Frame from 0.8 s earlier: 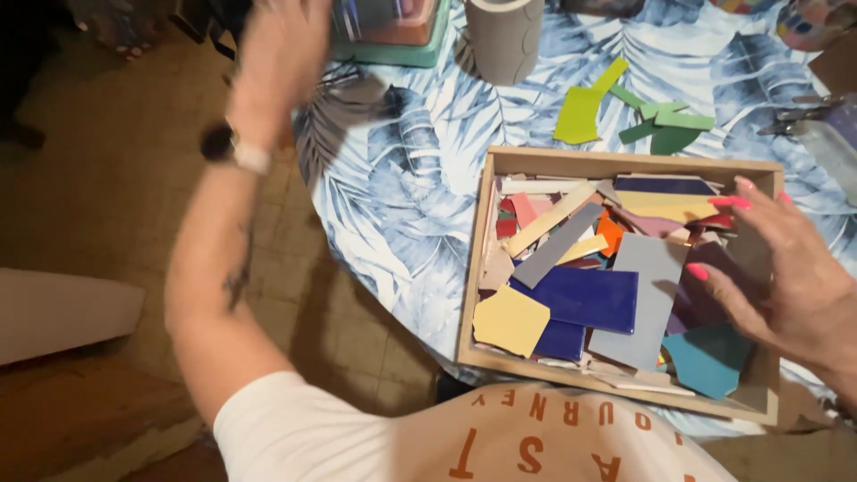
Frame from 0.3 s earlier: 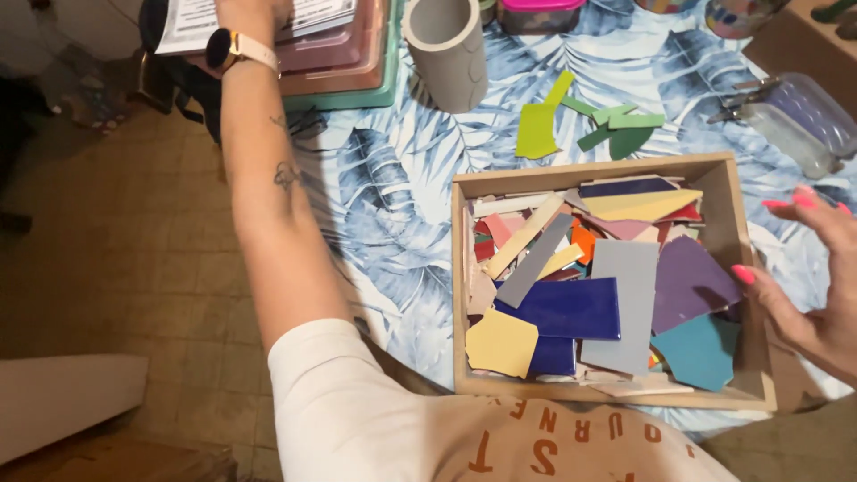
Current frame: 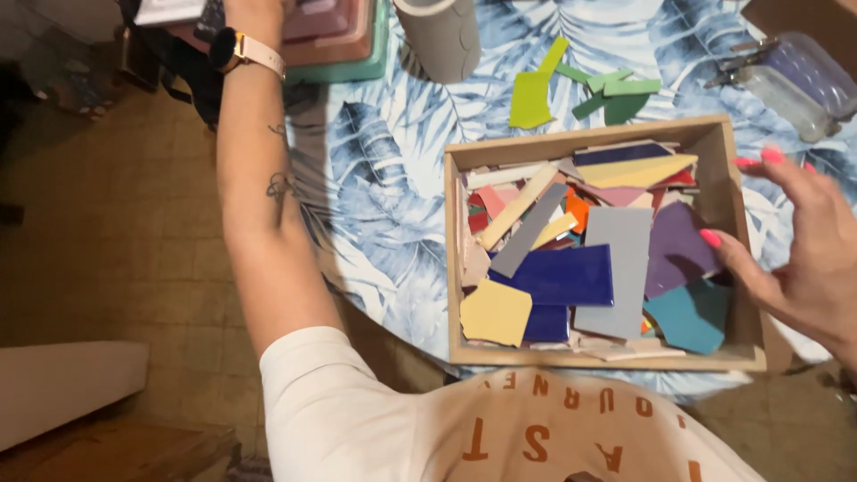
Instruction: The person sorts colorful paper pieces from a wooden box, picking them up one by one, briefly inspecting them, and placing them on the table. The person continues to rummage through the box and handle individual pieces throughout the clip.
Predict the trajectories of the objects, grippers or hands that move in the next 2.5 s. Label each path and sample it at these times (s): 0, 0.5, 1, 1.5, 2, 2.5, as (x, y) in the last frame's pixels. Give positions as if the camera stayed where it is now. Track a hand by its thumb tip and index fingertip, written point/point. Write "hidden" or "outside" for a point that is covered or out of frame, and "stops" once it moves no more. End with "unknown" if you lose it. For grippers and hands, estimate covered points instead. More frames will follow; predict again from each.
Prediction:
wooden box of colorful pieces: (599, 246) (595, 247) (599, 247) (594, 240) (395, 194) (351, 199)
right hand: (711, 233)/(770, 155) (723, 245)/(741, 246) (714, 223)/(719, 231) (715, 231)/(722, 244) (507, 184)/(512, 199) (437, 196)/(451, 208)

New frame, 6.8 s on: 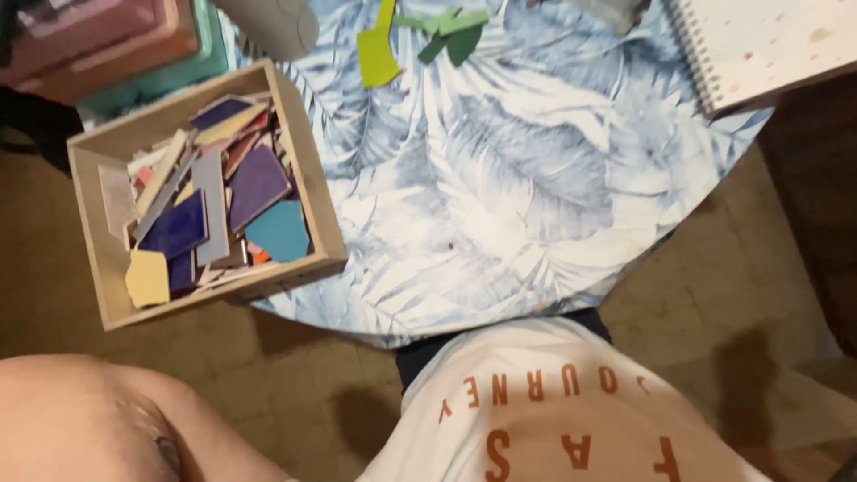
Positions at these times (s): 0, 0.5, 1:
right hand: (783, 285)/(778, 288) (640, 128)/(668, 41) (468, 197)/(461, 96)

